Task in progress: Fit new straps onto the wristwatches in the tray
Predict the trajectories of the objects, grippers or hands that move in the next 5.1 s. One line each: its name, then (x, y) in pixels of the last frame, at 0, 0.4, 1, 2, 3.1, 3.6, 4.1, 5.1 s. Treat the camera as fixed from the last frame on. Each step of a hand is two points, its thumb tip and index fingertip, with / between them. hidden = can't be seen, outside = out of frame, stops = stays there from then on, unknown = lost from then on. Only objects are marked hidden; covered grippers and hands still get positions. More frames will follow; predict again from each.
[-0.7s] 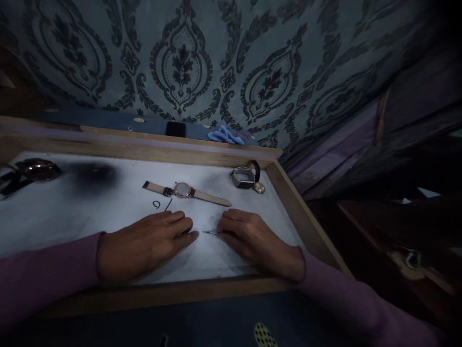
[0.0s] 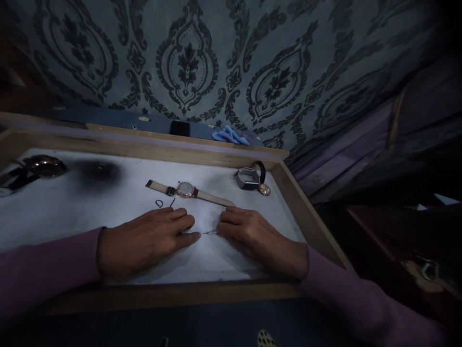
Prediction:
small thin metal tool: (211, 232) (210, 231) (209, 230) (208, 229) (209, 231) (209, 233) (205, 232) (197, 235)
left hand: (180, 241)/(198, 242) (181, 240)/(198, 241) (180, 241)/(199, 240) (179, 238)/(200, 240) (175, 234)/(199, 239) (171, 231)/(200, 238) (184, 226)/(192, 231) (188, 240)/(192, 239)
right hand: (218, 228)/(225, 242) (217, 231)/(222, 238) (214, 231)/(215, 233) (216, 231)/(216, 235) (216, 233)/(218, 238) (216, 231)/(218, 242) (215, 228)/(212, 241) (205, 234)/(199, 241)

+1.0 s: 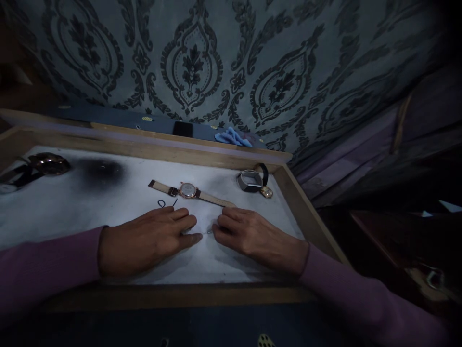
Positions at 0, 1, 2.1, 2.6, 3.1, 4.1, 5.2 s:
small thin metal tool: (211, 231) (210, 231) (211, 233) (211, 235) (207, 234) (200, 236) (210, 215)
left hand: (182, 242)/(201, 242) (181, 239)/(202, 242) (177, 234)/(201, 240) (173, 232)/(202, 240) (186, 227)/(194, 233) (190, 241)/(194, 240) (195, 224)/(191, 234)
right hand: (216, 233)/(217, 235) (218, 233)/(218, 237) (218, 235)/(220, 240) (219, 233)/(220, 244) (218, 230)/(214, 243) (208, 235)/(201, 243) (199, 216)/(203, 216)

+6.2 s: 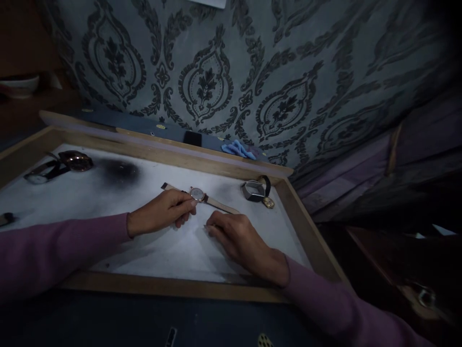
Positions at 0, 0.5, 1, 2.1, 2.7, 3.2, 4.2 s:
small thin metal tool: (206, 227) (203, 227) (213, 217) (208, 220) (204, 219) (211, 220) (214, 219)
left hand: (200, 203)/(194, 217) (198, 206)/(193, 219) (195, 223)/(194, 229) (189, 222)/(190, 229) stops
right hand: (208, 225)/(209, 233) (204, 222)/(208, 232) (204, 212)/(212, 220) (205, 216)/(209, 226) (203, 219)/(207, 230) (205, 217)/(211, 230) (210, 211)/(217, 223)

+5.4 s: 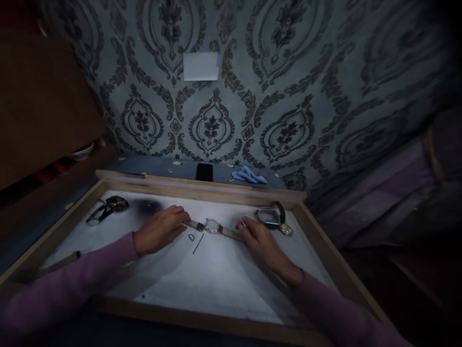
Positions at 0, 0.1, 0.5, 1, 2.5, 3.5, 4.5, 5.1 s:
round rose-gold watch with long strap: (212, 227) (212, 227) (213, 226) (218, 232) (179, 240) stops
short tan-backed strap with buckle: (193, 225) (197, 226) (193, 228) hidden (198, 225) (203, 232) (209, 236) (214, 234)
small thin metal tool: (243, 226) (242, 227) (237, 237) (224, 253) (209, 228) (219, 231) (215, 226) (222, 225)
left hand: (184, 225)/(189, 225) (192, 228)/(197, 228) (189, 222)/(196, 229) (198, 226)/(201, 229) (176, 240)/(180, 238) (197, 224)/(196, 219) (205, 227)/(201, 219) (182, 230)/(180, 225)
right hand: (238, 225)/(238, 233) (239, 229)/(237, 232) (234, 241)/(235, 244) (217, 256)/(218, 265) (206, 231)/(207, 229) (209, 233)/(210, 236) (207, 223)/(201, 226) (211, 221)/(206, 225)

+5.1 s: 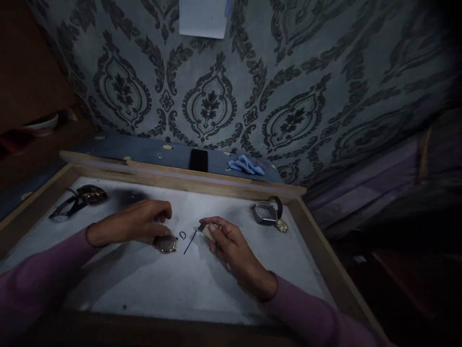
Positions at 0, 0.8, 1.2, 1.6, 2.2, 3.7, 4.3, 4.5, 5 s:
round rose-gold watch with long strap: (167, 244) (185, 243) (192, 245) (191, 242) (192, 240) (192, 241) (191, 244) (190, 247) (189, 249)
short tan-backed strap with buckle: (208, 232) (217, 233) (216, 236) (213, 241) (213, 242) (211, 243) (208, 246) (207, 247) (207, 250)
small thin metal tool: (218, 226) (228, 224) (229, 227) (225, 233) hidden hidden hidden hidden hidden
left hand: (171, 230)/(169, 223) (185, 245)/(176, 250) (196, 249)/(189, 253) (198, 246)/(190, 251) (194, 248)/(188, 253) (193, 248)/(184, 253) (197, 250)/(186, 255) (197, 255)/(190, 257) (197, 260)/(189, 261)
right hand: (207, 221)/(199, 224) (216, 223)/(208, 225) (215, 226)/(207, 228) (211, 231)/(202, 234) (214, 235)/(203, 235) (214, 239)/(200, 236) (211, 243)/(198, 242) (210, 245)/(197, 244) (208, 247)/(196, 246)

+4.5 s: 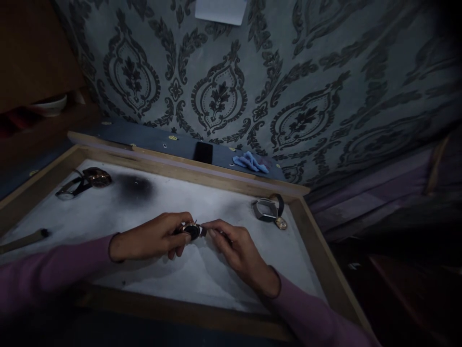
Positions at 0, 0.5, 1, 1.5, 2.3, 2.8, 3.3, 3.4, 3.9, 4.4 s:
right hand: (211, 232)/(197, 231) (208, 234)/(196, 233) (207, 235)/(201, 240) (208, 233)/(208, 239) (205, 237)/(208, 244) (202, 236)/(206, 244) (208, 220)/(201, 236) (212, 214)/(201, 233) (211, 223)/(205, 230) (208, 224)/(206, 238)

